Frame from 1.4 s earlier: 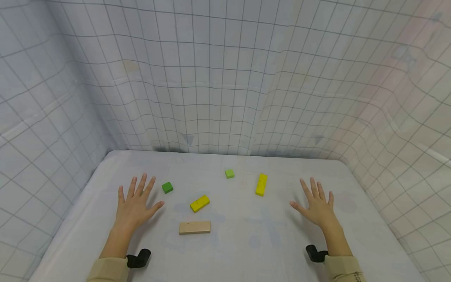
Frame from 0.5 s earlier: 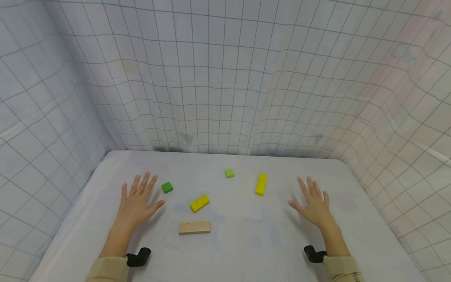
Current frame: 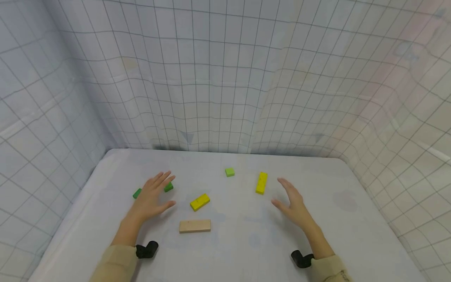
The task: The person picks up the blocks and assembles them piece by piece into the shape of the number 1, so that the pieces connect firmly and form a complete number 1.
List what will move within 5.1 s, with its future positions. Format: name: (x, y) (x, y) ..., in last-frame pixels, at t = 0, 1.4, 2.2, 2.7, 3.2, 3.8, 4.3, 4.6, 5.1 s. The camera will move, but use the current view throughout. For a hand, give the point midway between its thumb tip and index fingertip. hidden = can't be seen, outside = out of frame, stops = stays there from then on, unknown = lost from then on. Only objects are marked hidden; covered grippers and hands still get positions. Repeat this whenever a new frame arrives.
plain wooden rectangular block: (195, 226) (195, 226) (195, 226) (195, 226) (196, 225) (201, 225) (214, 224) (225, 225) (236, 230)
left hand: (168, 189) (192, 198) (193, 201) stops
right hand: (267, 189) (206, 217) (199, 225) (200, 225) (200, 224) (205, 223) (219, 223) (230, 225) (242, 229)

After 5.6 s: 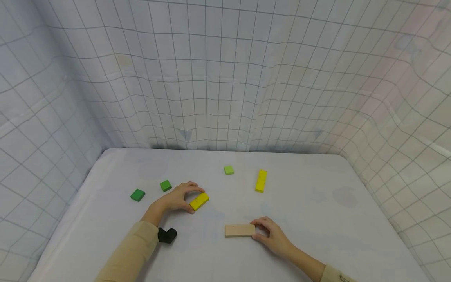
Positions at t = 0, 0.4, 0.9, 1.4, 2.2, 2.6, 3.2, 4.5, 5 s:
yellow rectangular block: (199, 201) (199, 201) (199, 201) (200, 199) (219, 202) (229, 206) (237, 210) (240, 213) (240, 214)
left hand: (192, 201) (192, 201) (192, 201) (195, 200) (212, 202) (222, 206) (231, 211) stops

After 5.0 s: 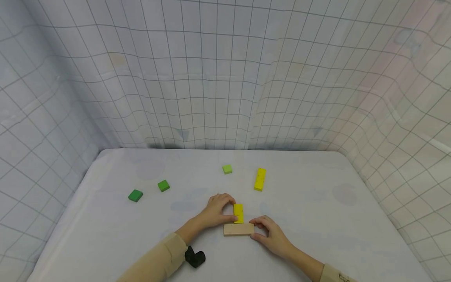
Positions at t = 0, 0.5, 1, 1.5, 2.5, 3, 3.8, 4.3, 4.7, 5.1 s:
left hand: (230, 211) (230, 211) (229, 210) (225, 214) (220, 231) stops
right hand: (243, 229) (243, 228) (243, 228) (243, 228) (242, 228) (242, 229) (254, 195) (257, 176) stops

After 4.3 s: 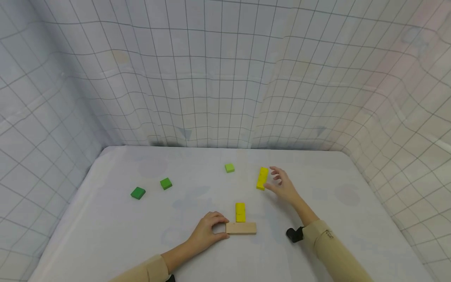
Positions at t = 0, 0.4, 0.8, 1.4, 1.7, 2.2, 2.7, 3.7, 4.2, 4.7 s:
longer yellow rectangular block: (262, 179) (262, 179) (262, 178) (263, 177) (263, 177) (262, 178) (253, 179) (240, 187) stops
right hand: (260, 176) (259, 175) (257, 178) (257, 178) (257, 178) (257, 178) (247, 178) (234, 186) stops

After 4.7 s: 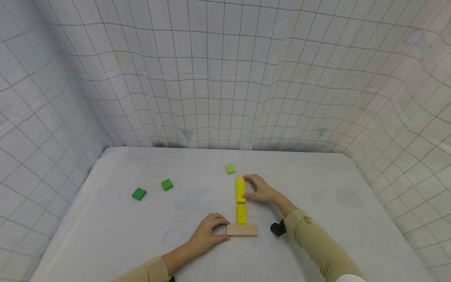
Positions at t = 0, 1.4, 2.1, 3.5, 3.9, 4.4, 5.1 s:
right hand: (235, 187) (235, 189) (233, 176) (225, 168) (225, 169) (226, 169) (229, 168)

